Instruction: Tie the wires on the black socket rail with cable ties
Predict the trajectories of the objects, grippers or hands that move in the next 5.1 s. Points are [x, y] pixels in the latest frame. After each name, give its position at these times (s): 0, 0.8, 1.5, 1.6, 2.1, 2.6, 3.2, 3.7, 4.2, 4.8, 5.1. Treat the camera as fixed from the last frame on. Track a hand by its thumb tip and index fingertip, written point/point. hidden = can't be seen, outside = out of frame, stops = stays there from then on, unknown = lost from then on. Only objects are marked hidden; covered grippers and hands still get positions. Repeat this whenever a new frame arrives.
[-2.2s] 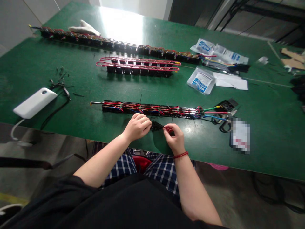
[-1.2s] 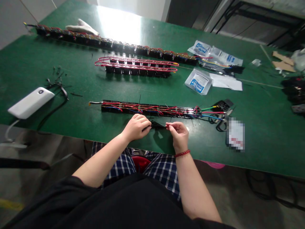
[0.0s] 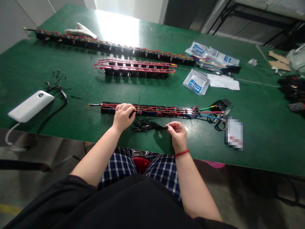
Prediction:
thin black cable tie: [166, 127] [165, 130] [165, 130] [166, 130] [165, 130] [166, 129] [166, 128] [165, 128] [165, 128] [163, 127] [155, 121]
right hand: [167, 125]/[169, 124] [166, 126]/[168, 125] [166, 126]/[168, 125] [166, 126]/[167, 125] [166, 125]/[168, 125] [166, 125]/[168, 124] [167, 124]/[169, 123] [166, 125]/[168, 124] [166, 124]/[167, 123] [165, 123]/[167, 123] [156, 118]/[159, 117]

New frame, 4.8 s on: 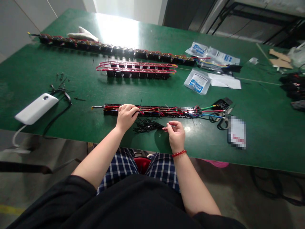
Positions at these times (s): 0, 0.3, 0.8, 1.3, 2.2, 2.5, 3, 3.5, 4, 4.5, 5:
thin black cable tie: [166, 127] [158, 121] [150, 103] [150, 103] [144, 107] [144, 108] [143, 109] [142, 110] [142, 110] stops
left hand: [138, 111]/[139, 111] [138, 111]/[139, 111] [138, 111]/[139, 110] [138, 111]/[139, 110] [137, 112]/[139, 113] [137, 113]/[140, 115] [138, 116]/[142, 118] [138, 115]/[142, 116] [139, 115]/[142, 116] [138, 114]/[141, 116] [140, 114]/[141, 113]
right hand: [167, 123]/[170, 123] [159, 118]/[161, 118] [151, 99]/[151, 99] [151, 99]/[151, 99] [146, 106]/[143, 106] [146, 106]/[142, 106] [146, 106]/[143, 106] [144, 107]/[142, 108] [144, 107]/[142, 108] [144, 109]/[142, 111] [143, 109]/[144, 108]

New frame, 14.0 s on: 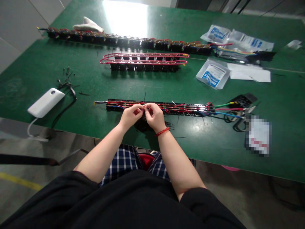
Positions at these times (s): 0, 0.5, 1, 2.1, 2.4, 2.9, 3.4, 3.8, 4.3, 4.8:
right hand: [146, 109]/[144, 109] [147, 109]/[145, 110] [146, 109]/[145, 110] [146, 109]/[145, 111] [146, 110]/[145, 112] [146, 111]/[146, 112] [148, 108]/[148, 109] [147, 107]/[148, 103] [146, 111]/[146, 113] [146, 112]/[146, 115]

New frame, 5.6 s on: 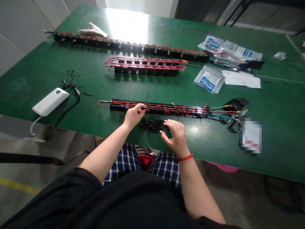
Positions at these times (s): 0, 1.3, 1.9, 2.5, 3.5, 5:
left hand: [145, 110]/[145, 108] [146, 115]/[149, 106] [139, 110]/[141, 102] [125, 104]/[119, 95] [125, 105]/[120, 99] [123, 115]/[119, 107]
right hand: [161, 131]/[162, 124] [150, 130]/[153, 113] [150, 127]/[153, 117] [152, 127]/[155, 117] [152, 126]/[154, 118] [137, 134]/[137, 136]

